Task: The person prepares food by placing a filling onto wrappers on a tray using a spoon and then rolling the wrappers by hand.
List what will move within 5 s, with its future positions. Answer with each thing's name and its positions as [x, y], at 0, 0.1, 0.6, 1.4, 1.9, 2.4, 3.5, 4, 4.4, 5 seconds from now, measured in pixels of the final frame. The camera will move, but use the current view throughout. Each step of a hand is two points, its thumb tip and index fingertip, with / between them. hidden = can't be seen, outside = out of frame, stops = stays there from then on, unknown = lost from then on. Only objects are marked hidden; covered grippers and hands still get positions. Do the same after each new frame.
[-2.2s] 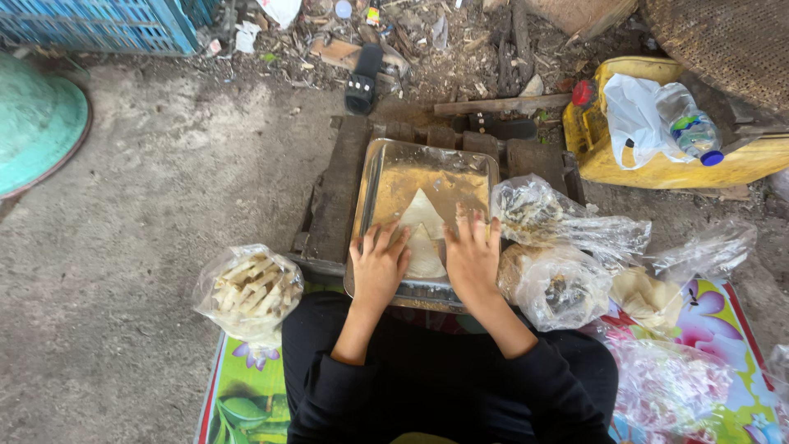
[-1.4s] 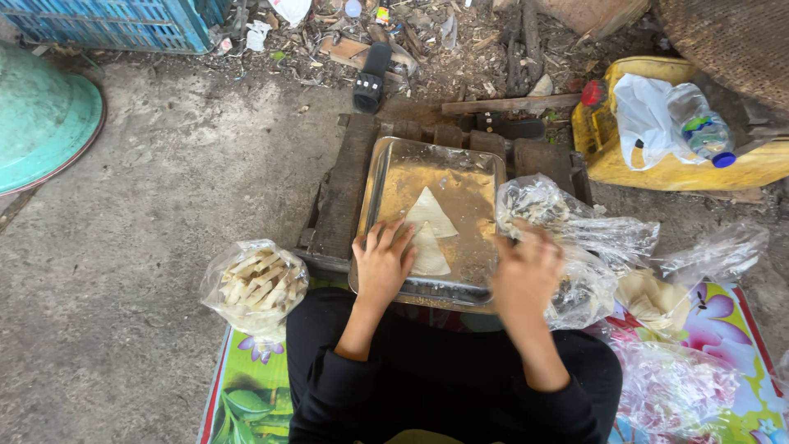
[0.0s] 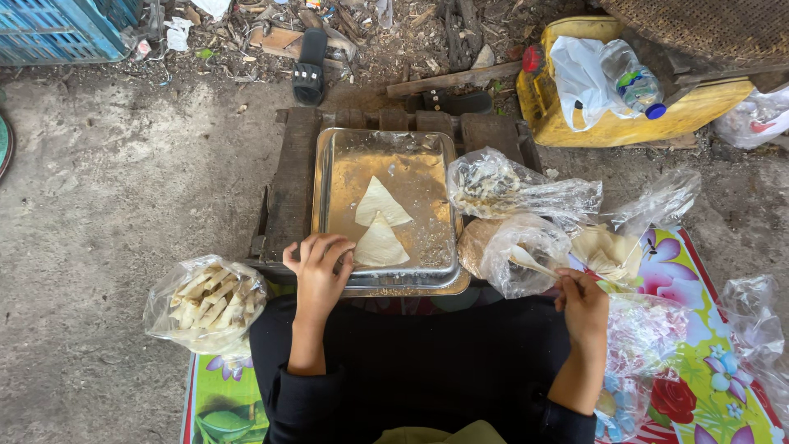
white plastic spoon: [534, 263] [538, 266] [470, 264] [395, 251] [524, 269] [513, 271] stops
left hand: [350, 254]/[349, 246] [352, 255]/[350, 248] [357, 259]/[352, 249] [358, 259]/[352, 249] [360, 258]/[355, 252] [361, 263]/[368, 252] [370, 251]/[368, 246] [374, 258]/[372, 246] [372, 259]/[370, 254] [373, 260]/[372, 253]
right hand: [565, 278]/[558, 272] [571, 282]/[564, 276] [507, 278]/[501, 272] [430, 275]/[423, 265] [551, 276]/[549, 270] [427, 283]/[425, 271] [379, 254]/[381, 248] stops

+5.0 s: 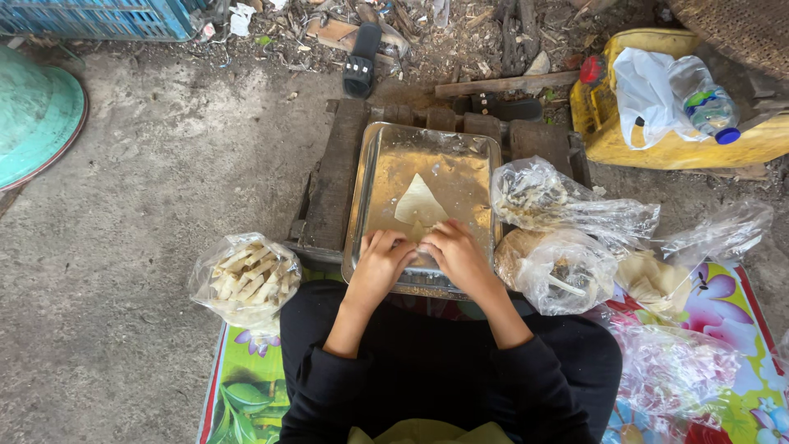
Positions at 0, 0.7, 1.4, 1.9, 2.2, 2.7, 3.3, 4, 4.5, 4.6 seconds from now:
white plastic spoon: [561, 284] [561, 284] [561, 284] [561, 284] [561, 284] [561, 284] [561, 284] [563, 280] [565, 273] [569, 270]
triangular pastry wrapper: [418, 237] [418, 243] [419, 240] [416, 235] [419, 234] [418, 229] [331, 238] hidden hidden hidden
left hand: [412, 255]/[412, 248] [413, 255]/[413, 248] [411, 253]/[413, 245] [412, 248]/[415, 235] [412, 250]/[416, 231] [413, 248]/[418, 229] [326, 252]/[318, 242] [414, 233]/[417, 216] [418, 213]/[414, 209] [419, 223]/[415, 220]
right hand: [422, 247]/[424, 246] [422, 256]/[427, 251] [422, 247]/[423, 242] [419, 247]/[421, 238] [426, 239]/[425, 233] [428, 236]/[425, 226] [578, 285]/[602, 274] [554, 286]/[566, 273] [574, 275]/[575, 270] [580, 271]/[580, 266]

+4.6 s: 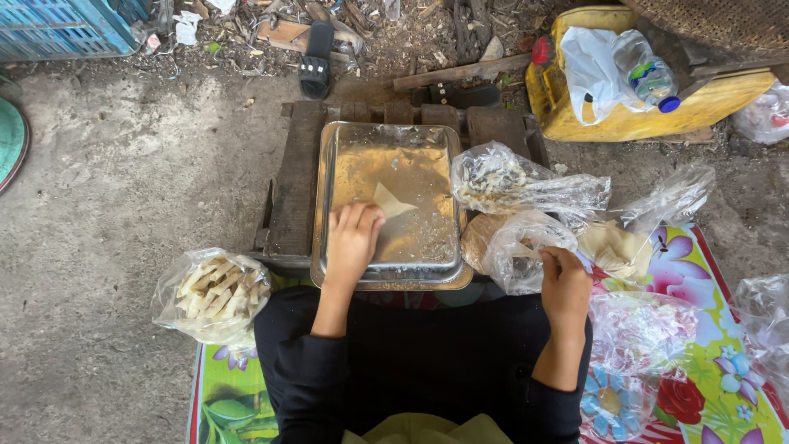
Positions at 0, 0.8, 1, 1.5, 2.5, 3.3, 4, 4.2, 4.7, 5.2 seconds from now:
white plastic spoon: [530, 253] [550, 263] [498, 256] [408, 245] [524, 269] stops
triangular pastry wrapper: [390, 203] [397, 239] [397, 239] [397, 239] [402, 240] [394, 241] [395, 238] [393, 244] [394, 232] [395, 228]
left hand: [383, 220]/[379, 218] [385, 262]/[378, 250] [385, 263]/[380, 255] [384, 262]/[384, 257] [395, 262]/[392, 255] [393, 269]/[388, 253] [388, 258]/[386, 249] [385, 243]/[383, 240] [387, 251]/[386, 247] [385, 246]/[389, 242]
right hand: [543, 253]/[544, 248] [583, 267]/[573, 266] [532, 259]/[520, 258] [442, 269]/[427, 252] [479, 275]/[470, 263] [399, 271]/[406, 253] [400, 261]/[403, 252] [396, 245]/[403, 243] [395, 250]/[397, 244] [396, 240]/[399, 234]

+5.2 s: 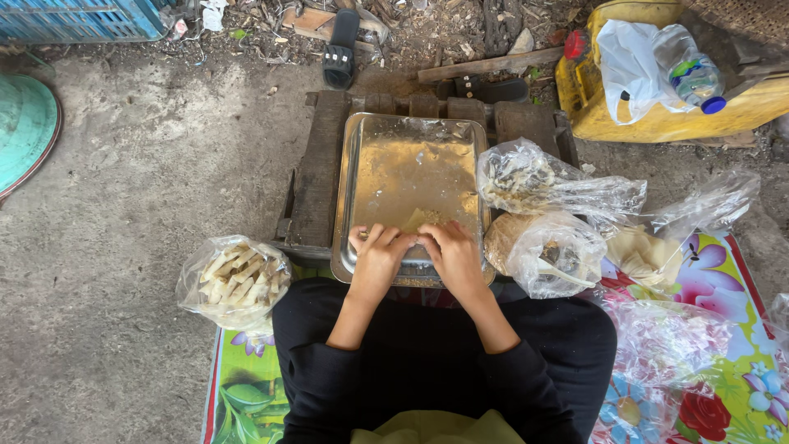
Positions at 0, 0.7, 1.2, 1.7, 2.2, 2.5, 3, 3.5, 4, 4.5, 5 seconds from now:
triangular pastry wrapper: [419, 226] [423, 225] [418, 223] [417, 221] [414, 221] [412, 218] [410, 215] [418, 211] [328, 223] hidden hidden
left hand: [408, 244]/[413, 240] [408, 244]/[411, 239] [407, 240]/[412, 230] [406, 241]/[413, 228] [409, 235]/[412, 221] [410, 234]/[408, 216] [409, 233]/[408, 214] [410, 229]/[405, 203] [324, 240]/[312, 232] [221, 305]/[189, 324] [225, 319]/[210, 325]
right hand: [420, 238]/[423, 232] [422, 241]/[427, 236] [422, 245]/[425, 236] [420, 234]/[423, 230] [422, 231]/[419, 222] [421, 223]/[420, 217] [416, 218]/[416, 206] [438, 210]/[442, 189] [511, 234]/[514, 212] [484, 239]/[484, 221] [241, 261]/[249, 248]

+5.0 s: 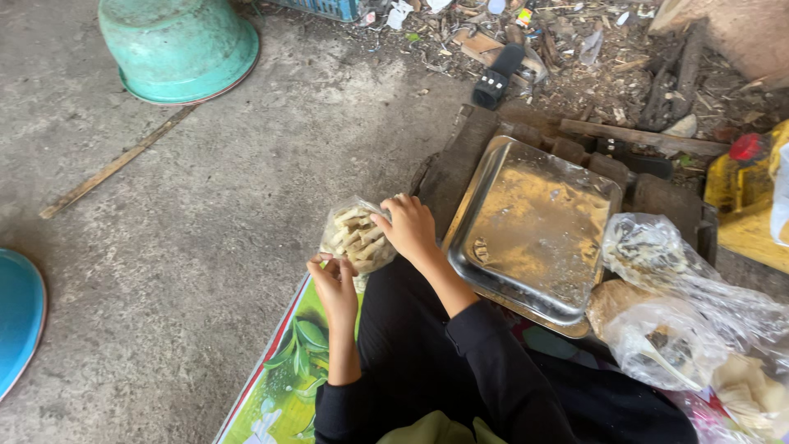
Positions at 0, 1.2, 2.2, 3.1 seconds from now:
clear plastic bag of rolled wrappers: [359, 238] [327, 260] [320, 266] [501, 411]
left hand: [345, 260]/[332, 259] [264, 256]/[257, 257] [289, 278]/[280, 272] [489, 419]/[504, 423]
right hand: [376, 216]/[385, 209] [369, 204]/[365, 207] [334, 240]/[336, 243] outside

